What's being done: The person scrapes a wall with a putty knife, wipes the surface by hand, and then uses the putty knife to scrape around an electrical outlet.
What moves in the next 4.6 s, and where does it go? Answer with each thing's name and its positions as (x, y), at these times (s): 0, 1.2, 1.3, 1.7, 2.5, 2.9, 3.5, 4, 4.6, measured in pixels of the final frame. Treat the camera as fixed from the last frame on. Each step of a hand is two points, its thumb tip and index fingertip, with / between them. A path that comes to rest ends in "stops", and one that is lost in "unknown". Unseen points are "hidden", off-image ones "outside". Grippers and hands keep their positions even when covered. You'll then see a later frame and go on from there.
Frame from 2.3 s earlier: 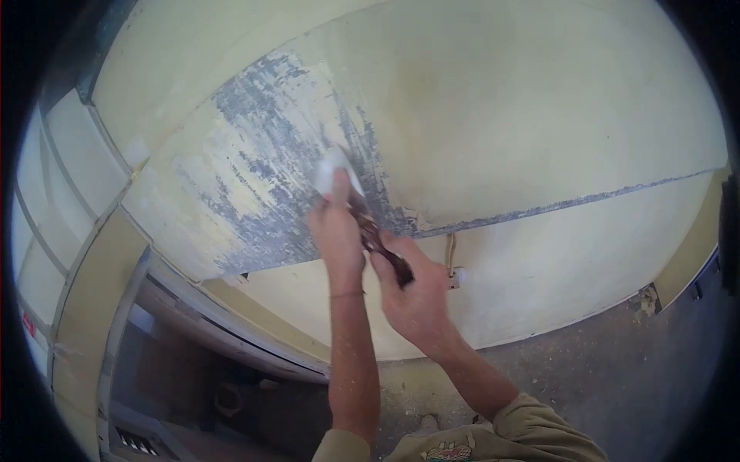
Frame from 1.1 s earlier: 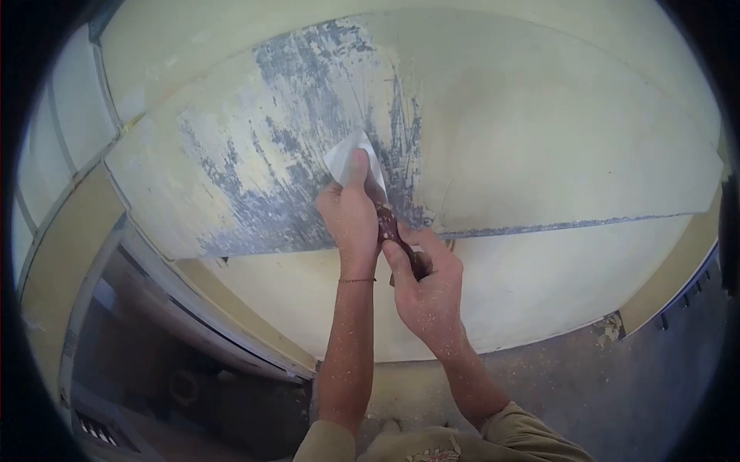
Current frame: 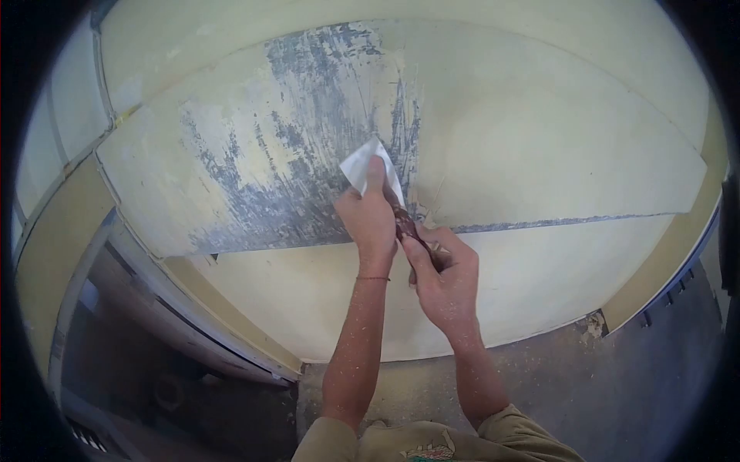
putty knife with dark red handle: (397, 208) (495, 447) (492, 447) (394, 461) outside outside (443, 404) (453, 303) (452, 279)
left hand: (370, 155)/(386, 185) outside outside (396, 460)/(401, 460) outside (408, 457)/(400, 461) (439, 416)/(442, 419) (453, 316)/(453, 324) (442, 244)/(447, 266)
right hand: (406, 241)/(408, 235) (487, 444)/(486, 449) (487, 444)/(486, 449) outside (462, 439)/(465, 433) outside/(380, 458) (445, 390)/(445, 391) (459, 265)/(457, 269) (452, 244)/(455, 254)

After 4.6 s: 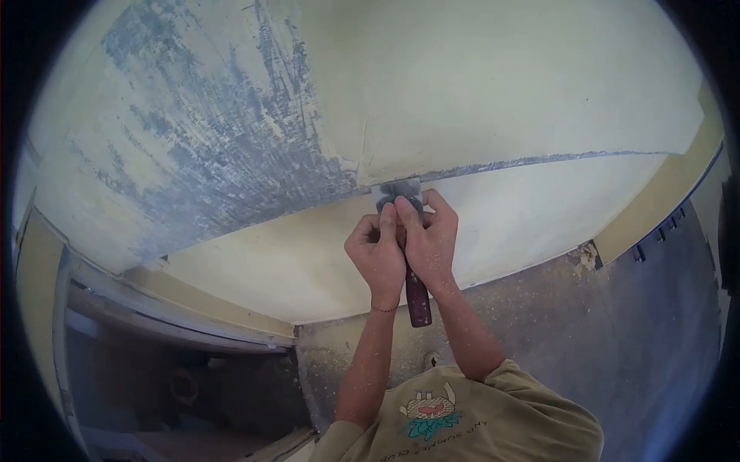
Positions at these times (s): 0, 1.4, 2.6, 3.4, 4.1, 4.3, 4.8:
putty knife with dark red handle: (407, 248) (408, 239) (401, 230) (416, 229) (416, 236) (406, 232) (418, 243)
left hand: (387, 205)/(398, 231) (389, 208)/(399, 234) (376, 202)/(395, 229) (378, 200)/(405, 222) (372, 198)/(402, 221) stops
right hand: (402, 201)/(408, 213) (407, 189)/(410, 208) (392, 184)/(399, 194) (392, 180)/(408, 193) (389, 180)/(409, 197) (381, 175)/(408, 196) (391, 182)/(412, 200)

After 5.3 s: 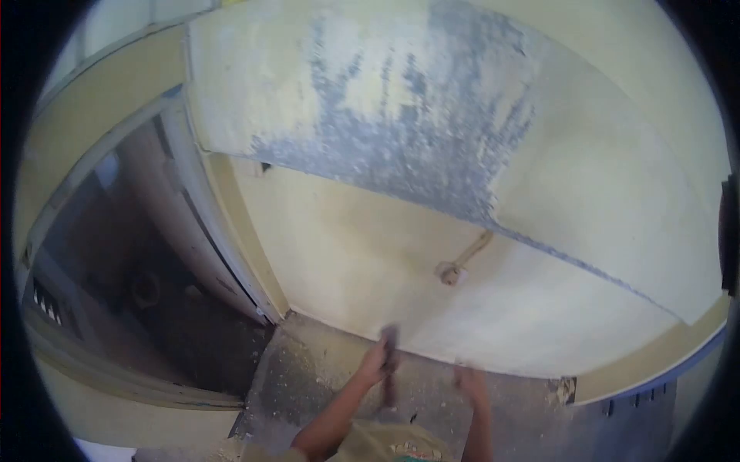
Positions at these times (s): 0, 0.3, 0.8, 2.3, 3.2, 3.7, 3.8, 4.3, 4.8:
putty knife with dark red handle: (390, 363) (268, 422) (345, 391) (405, 406) (443, 388) (455, 371) (452, 376) (440, 401) (406, 392)
left hand: (385, 334)/(394, 343) (270, 408)/(274, 409) (338, 382)/(340, 385) (338, 72)/(306, 34) (409, 119)/(390, 69) (429, 285)/(441, 278) (435, 335)/(444, 324) (415, 388)/(419, 381) (372, 391)/(374, 378)
right hand: (454, 371)/(457, 374) (438, 425)/(442, 418) (338, 406)/(346, 399) (396, 405)/(401, 399) (425, 407)/(436, 396) (435, 392)/(454, 364) (431, 397)/(448, 368) (415, 403)/(428, 377) (393, 396)/(399, 369)

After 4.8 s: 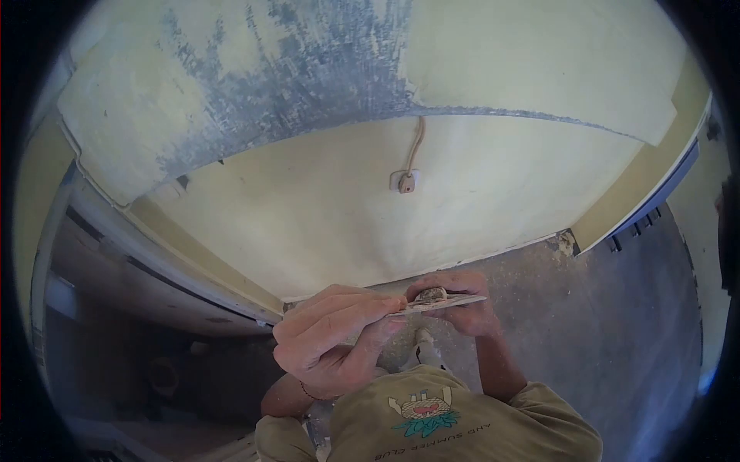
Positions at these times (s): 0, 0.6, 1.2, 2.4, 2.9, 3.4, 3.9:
putty knife with dark red handle: (432, 300) (344, 219) (293, 61) (251, 44) (263, 42) (254, 46) (251, 48)
left hand: (399, 315)/(393, 298) (230, 179)/(238, 178) (306, 44)/(303, 46) (256, 39)/(243, 44) (268, 41)/(254, 44) (260, 38)/(244, 43) (260, 37)/(245, 47)
right hand: (421, 315)/(411, 284) (367, 277)/(358, 235) (315, 88)/(312, 59) (258, 71)/(266, 69) (269, 69)/(277, 71) (263, 69)/(271, 71) (262, 70)/(271, 72)

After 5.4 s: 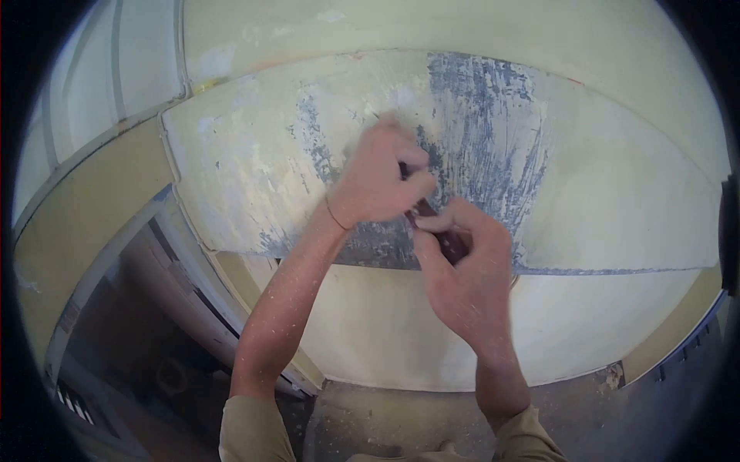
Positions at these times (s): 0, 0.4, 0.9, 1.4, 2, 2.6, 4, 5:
putty knife with dark red handle: (412, 194) (396, 182) (416, 201) (410, 192) (410, 179) (409, 181) (503, 432) (484, 352)
left hand: (421, 180)/(398, 180) (403, 170)/(379, 163) (430, 191)/(409, 191) (410, 172)/(389, 168) (416, 163)/(393, 155) (417, 163)/(392, 158) (475, 183)/(458, 134) (488, 353)/(491, 355)
right hand: (425, 241)/(435, 241) (408, 222)/(416, 224) (428, 242)/(434, 240) (418, 231)/(429, 229) (421, 216)/(426, 217) (420, 226)/(427, 227) (502, 437)/(505, 433) (512, 370)/(509, 370)

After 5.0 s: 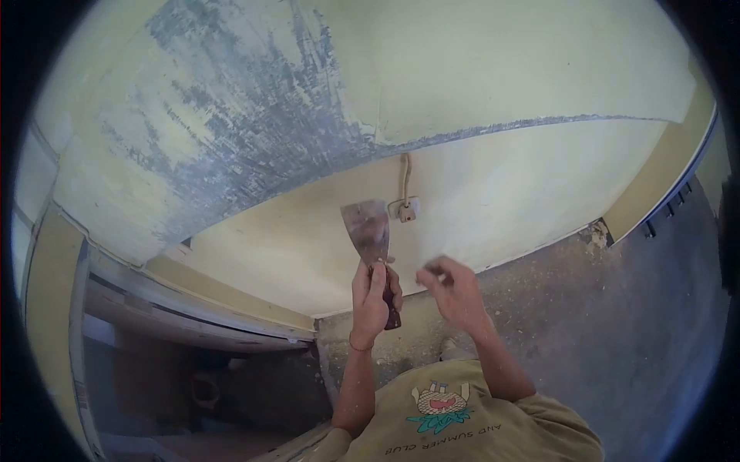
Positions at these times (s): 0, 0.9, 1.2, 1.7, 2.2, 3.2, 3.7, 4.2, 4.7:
putty knife with dark red handle: (376, 261) (412, 192) (407, 183) (417, 191) (416, 180) (373, 113) (403, 193) (404, 191) (409, 178)
left hand: (378, 261)/(389, 261) (416, 217)/(425, 211) (418, 210)/(429, 208) (428, 214)/(443, 220) (431, 204)/(442, 206) (377, 141)/(410, 168) (409, 214)/(431, 230) (405, 211)/(428, 226) (419, 197)/(444, 215)
right hand: (420, 274)/(423, 271) (406, 144)/(410, 155) (397, 126)/(409, 143) (408, 134)/(417, 149) (401, 117)/(412, 135) (364, 37)/(376, 58) (396, 123)/(408, 150) (394, 121)/(408, 149) (392, 104)/(415, 131)

